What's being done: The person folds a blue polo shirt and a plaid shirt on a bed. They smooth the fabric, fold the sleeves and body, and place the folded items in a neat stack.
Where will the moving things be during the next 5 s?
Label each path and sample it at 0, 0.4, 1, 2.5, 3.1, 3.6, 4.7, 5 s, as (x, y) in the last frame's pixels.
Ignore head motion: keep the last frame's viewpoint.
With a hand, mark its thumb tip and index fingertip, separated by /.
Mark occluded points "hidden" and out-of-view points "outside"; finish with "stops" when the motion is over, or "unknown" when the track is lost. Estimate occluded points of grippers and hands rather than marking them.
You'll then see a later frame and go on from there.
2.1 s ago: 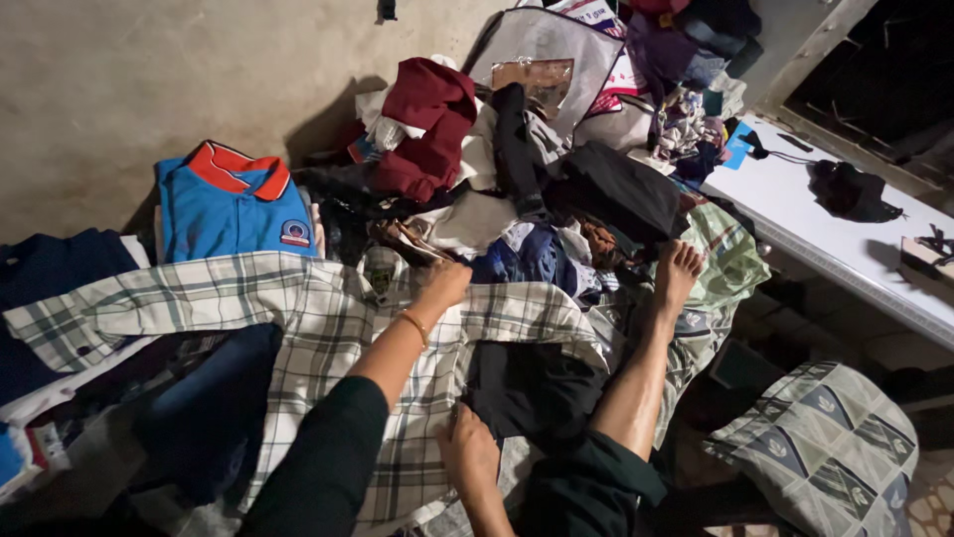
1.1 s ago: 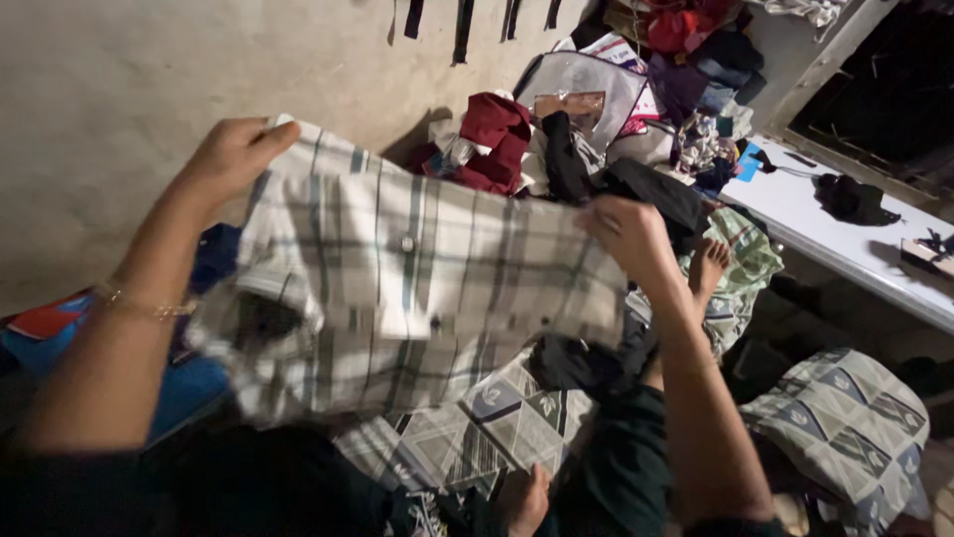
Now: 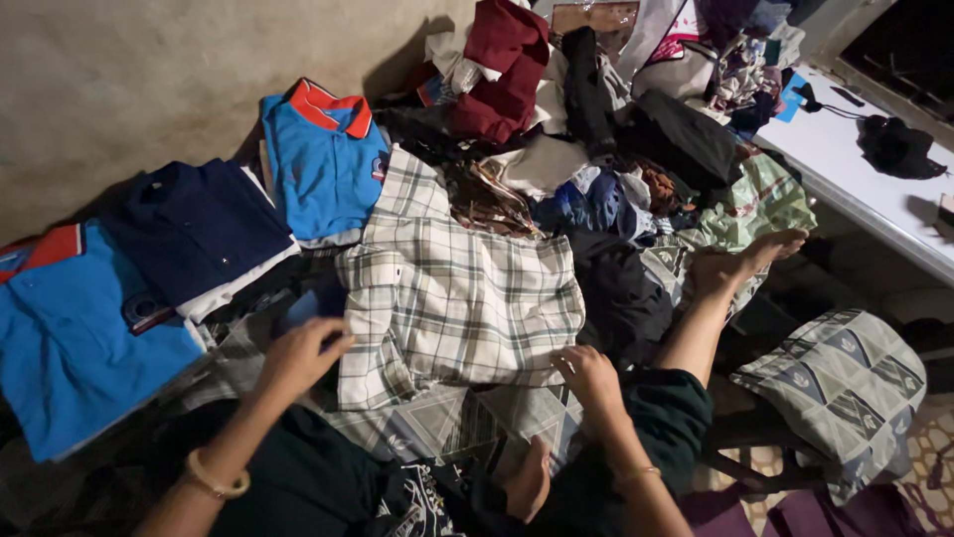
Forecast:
white and green plaid shirt: (459, 306) (463, 300) (458, 301) (464, 298) (464, 300) (459, 305) (455, 287) (458, 280)
left hand: (350, 344)/(343, 328) (369, 339)/(368, 330) (353, 339)/(351, 284) (447, 263)/(440, 229) (427, 270)/(408, 238) (413, 472)/(432, 436) (356, 312)/(347, 313) (374, 298)/(364, 290)
right hand: (558, 364)/(558, 358) (557, 359)/(573, 335) (563, 338)/(582, 325) (454, 268)/(464, 240) (498, 290)/(516, 260) (550, 378)/(556, 357) (553, 322)/(558, 325) (570, 310)/(567, 318)

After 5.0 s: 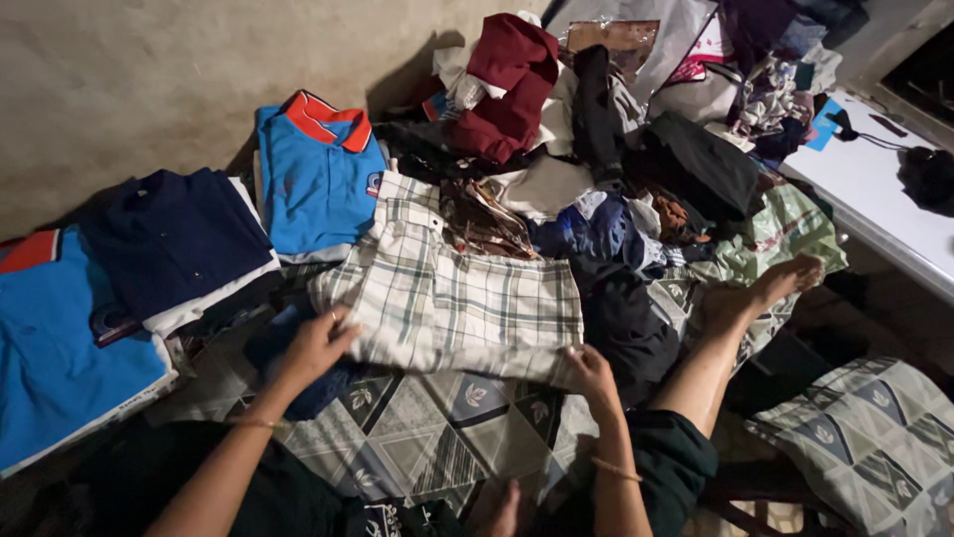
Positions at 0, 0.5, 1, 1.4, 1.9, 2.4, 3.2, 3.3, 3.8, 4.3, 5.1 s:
white and green plaid shirt: (452, 313) (461, 314) (455, 329) (442, 337) (428, 342) (430, 342) (436, 335) (432, 332) (410, 334) (436, 333) (435, 335)
left hand: (359, 329)/(351, 320) (365, 299)/(354, 298) (343, 318)/(328, 321) (364, 350)/(354, 339) (369, 345)/(363, 340) (366, 333)/(360, 328) (386, 344)/(378, 335) (385, 343)/(378, 334) (380, 353)/(373, 340) (382, 347)/(368, 340) (353, 352)/(332, 358)
right hand: (571, 351)/(568, 359) (564, 351)/(577, 353) (571, 359)/(577, 370) (552, 374)/(562, 373) (452, 291)/(462, 289) (399, 266)/(412, 265) (402, 243)/(411, 208) (403, 227)/(412, 217) (440, 249)/(426, 232) (528, 386)/(520, 368) (545, 383)/(566, 368)

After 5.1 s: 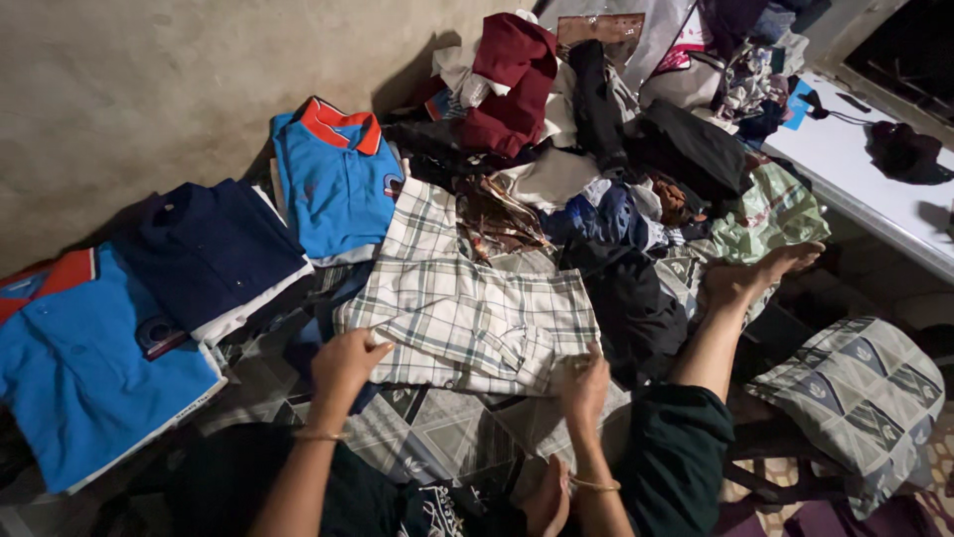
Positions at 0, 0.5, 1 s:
white and green plaid shirt: (465, 325) (463, 326) (457, 349)
left hand: (392, 347)/(370, 355) (364, 367)/(345, 350) (350, 384)/(331, 385)
right hand: (570, 362)/(589, 346) (581, 383)/(590, 371) (576, 402)/(589, 404)

